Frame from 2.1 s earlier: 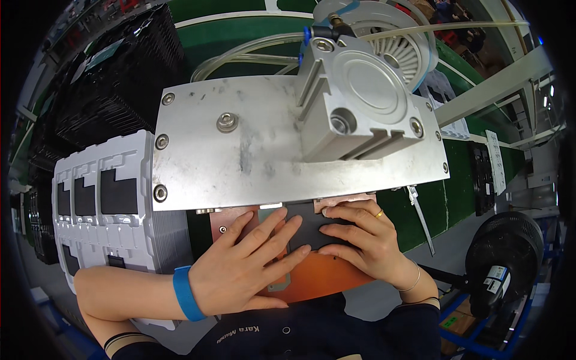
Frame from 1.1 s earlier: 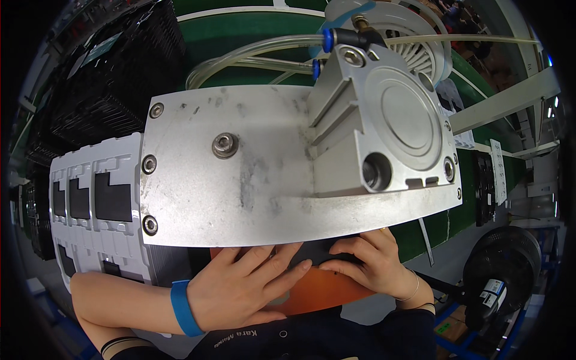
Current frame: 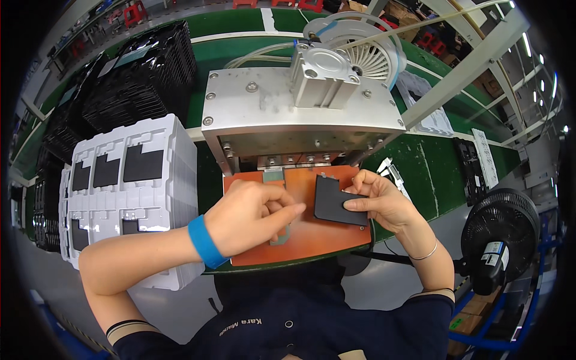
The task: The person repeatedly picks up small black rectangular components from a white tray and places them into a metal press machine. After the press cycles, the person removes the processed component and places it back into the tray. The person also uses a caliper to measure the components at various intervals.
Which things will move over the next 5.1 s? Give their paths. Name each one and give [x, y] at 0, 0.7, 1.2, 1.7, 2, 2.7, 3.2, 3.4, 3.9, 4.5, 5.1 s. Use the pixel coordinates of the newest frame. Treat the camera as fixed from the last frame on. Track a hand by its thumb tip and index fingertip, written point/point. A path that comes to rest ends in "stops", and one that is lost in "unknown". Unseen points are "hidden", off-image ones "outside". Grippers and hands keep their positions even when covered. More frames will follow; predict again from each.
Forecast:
black L-shaped component: [338, 203] [271, 251] [81, 236] [104, 233] stops
black L-shaped component: [131, 228] [131, 228] [131, 228] [131, 228] [139, 237] [337, 217] [311, 220] [307, 221] [307, 221] [307, 193] [307, 200]
left hand: [301, 214]/[289, 219] [251, 240]/[250, 249] [72, 234]/[79, 248] [90, 232]/[82, 233] [111, 221]/[110, 218] [94, 187]/[86, 205] [213, 211]/[200, 198] [282, 281]/[299, 239] [282, 289]/[298, 239] [286, 266]/[295, 211] [288, 269]/[299, 219]
right hand: [348, 205]/[361, 190] [338, 194]/[338, 176] [297, 215]/[290, 204] [164, 251]/[162, 223] [154, 247]/[154, 223] [352, 218]/[348, 202] [315, 210]/[305, 198] [313, 212]/[300, 197] [314, 213]/[301, 193] [318, 218]/[319, 196] [319, 223]/[318, 200]

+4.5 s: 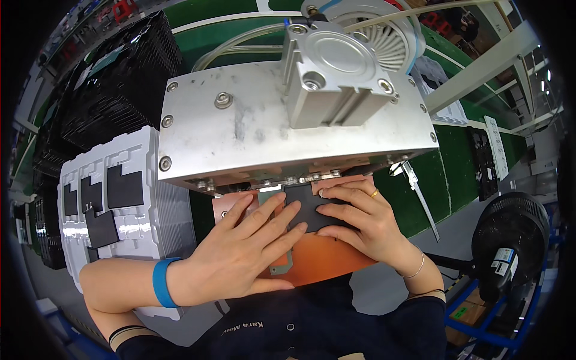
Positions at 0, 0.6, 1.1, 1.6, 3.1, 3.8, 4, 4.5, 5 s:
black L-shaped component: [311, 210] [311, 215] [311, 211] [327, 226] [78, 262] stops
black L-shaped component: [102, 229] [102, 229] [102, 229] [102, 229] [244, 234] [312, 234] [311, 237] [311, 234] [311, 208]
left hand: [290, 288]/[299, 228] [292, 291]/[303, 237] [293, 287]/[304, 235] [287, 272]/[291, 217] [75, 276]/[61, 256] [289, 296]/[304, 252] [289, 298]/[305, 254] [286, 297]/[301, 254] [290, 287]/[301, 231]
right hand: [324, 233]/[326, 210] [325, 239]/[325, 215] [325, 235]/[325, 213] [336, 229]/[344, 210] [255, 249]/[248, 230] [318, 225]/[305, 211] [320, 225]/[304, 206] [323, 226]/[311, 206] [326, 235]/[327, 212]

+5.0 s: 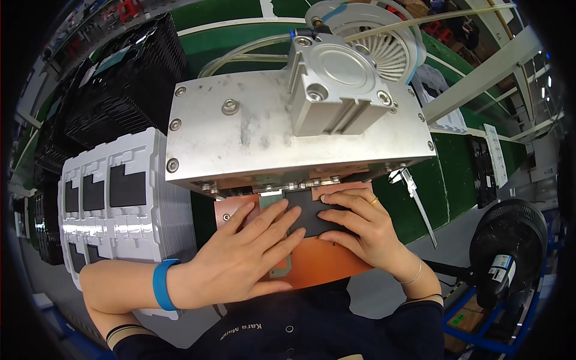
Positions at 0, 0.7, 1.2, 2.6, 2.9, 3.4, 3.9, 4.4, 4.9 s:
black L-shaped component: [311, 213] [311, 220] [314, 228] [314, 230] [313, 218] [352, 216] [343, 235] [251, 277] [113, 272]
left hand: [288, 290]/[300, 235] [290, 293]/[303, 243] [288, 294]/[303, 246] [287, 294]/[302, 248] [288, 287]/[306, 246] [278, 275]/[296, 251] [282, 274]/[271, 266] [235, 287]/[223, 290] [106, 268]/[103, 262]
right hand: [325, 240]/[326, 217] [324, 243]/[326, 219] [325, 246]/[328, 223] [324, 245]/[328, 223] [326, 241]/[330, 222] [362, 217]/[377, 202] [352, 241]/[372, 224] [347, 207]/[349, 190] [339, 212]/[335, 197]

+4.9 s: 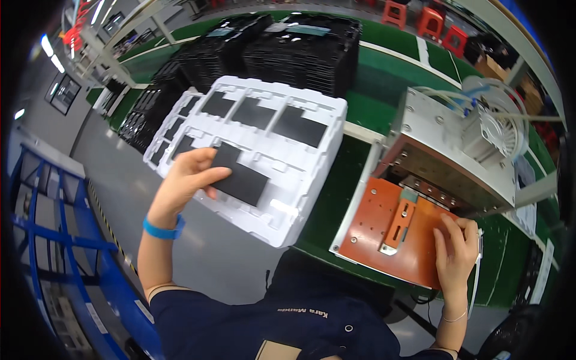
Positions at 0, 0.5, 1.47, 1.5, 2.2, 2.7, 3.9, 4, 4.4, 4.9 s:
black L-shaped component: [239, 176] [267, 190] [267, 190] [267, 190] [267, 190] [267, 190] hidden hidden hidden hidden
white plastic tray: [245, 144] [245, 144] [243, 138] [241, 138] [153, 136] [185, 131] [176, 128] stops
black L-shaped component: hidden hidden hidden hidden [304, 128] [304, 128] [298, 122] [299, 121] [435, 236] [414, 234]
black L-shaped component: hidden hidden hidden hidden [221, 107] [221, 107] [233, 107] [230, 103] [264, 142] [250, 139]
left hand: [229, 171]/[225, 166] [187, 144]/[179, 139] [201, 93]/[206, 103] [200, 93]/[206, 101] [115, 161]/[123, 160] [153, 151]/[155, 151] [247, 85]/[239, 93] [240, 79]/[231, 90] [282, 118]/[264, 122] [371, 282]/[404, 248]
right hand: [438, 231]/[444, 216] [292, 259]/[273, 237] [289, 254]/[269, 236] [289, 253]/[271, 236] [292, 249]/[279, 242] [299, 244]/[285, 236] [301, 133]/[314, 114] [308, 133]/[317, 115] [434, 244]/[441, 228] [418, 232]/[420, 216]

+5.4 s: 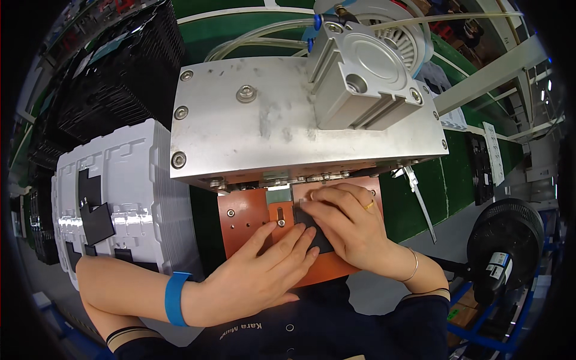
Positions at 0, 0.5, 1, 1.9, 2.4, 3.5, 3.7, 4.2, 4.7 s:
black L-shaped component: [314, 229] [318, 229] [313, 210] [320, 217] [329, 226] [77, 179] [66, 193] stops
black L-shaped component: [97, 223] [97, 223] [97, 223] [97, 223] [97, 223] [101, 233] [317, 230] stops
left hand: [292, 299]/[310, 251] [296, 302]/[312, 251] [297, 291]/[308, 234] [295, 290]/[310, 237] [294, 271]/[295, 224] [83, 196]/[80, 176] [61, 211]/[55, 185] [287, 296]/[310, 251] [289, 301]/[307, 253]
right hand: [322, 222]/[307, 201] [332, 253]/[331, 225] [328, 237]/[329, 211] [330, 238]/[332, 218] [338, 241]/[350, 221] [139, 230]/[127, 214] [322, 238]/[322, 211] [323, 220]/[319, 206] [324, 217]/[308, 199]

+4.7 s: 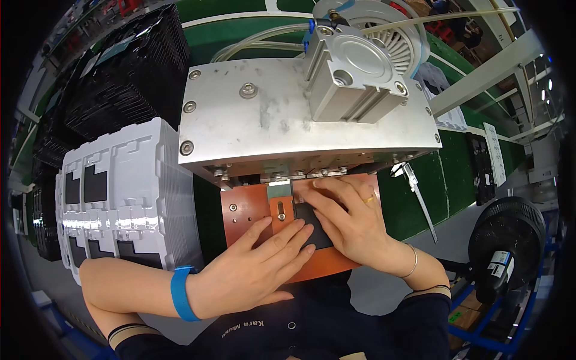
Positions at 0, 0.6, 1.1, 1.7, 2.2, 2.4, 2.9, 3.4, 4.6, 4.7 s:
black L-shaped component: [314, 226] [318, 226] [314, 205] [318, 216] [318, 221] [320, 223] [320, 222] [320, 222] [322, 229] [322, 228]
left hand: [289, 297]/[307, 249] [291, 299]/[307, 246] [293, 285]/[306, 233] [293, 289]/[308, 239] stops
right hand: [323, 213]/[308, 195] [331, 247]/[331, 219] [328, 232]/[329, 206] [329, 236]/[331, 212] [328, 238]/[331, 213] [329, 238]/[332, 213] [329, 237]/[333, 213] [329, 236]/[333, 213] [330, 240]/[334, 216] [329, 241]/[334, 214]

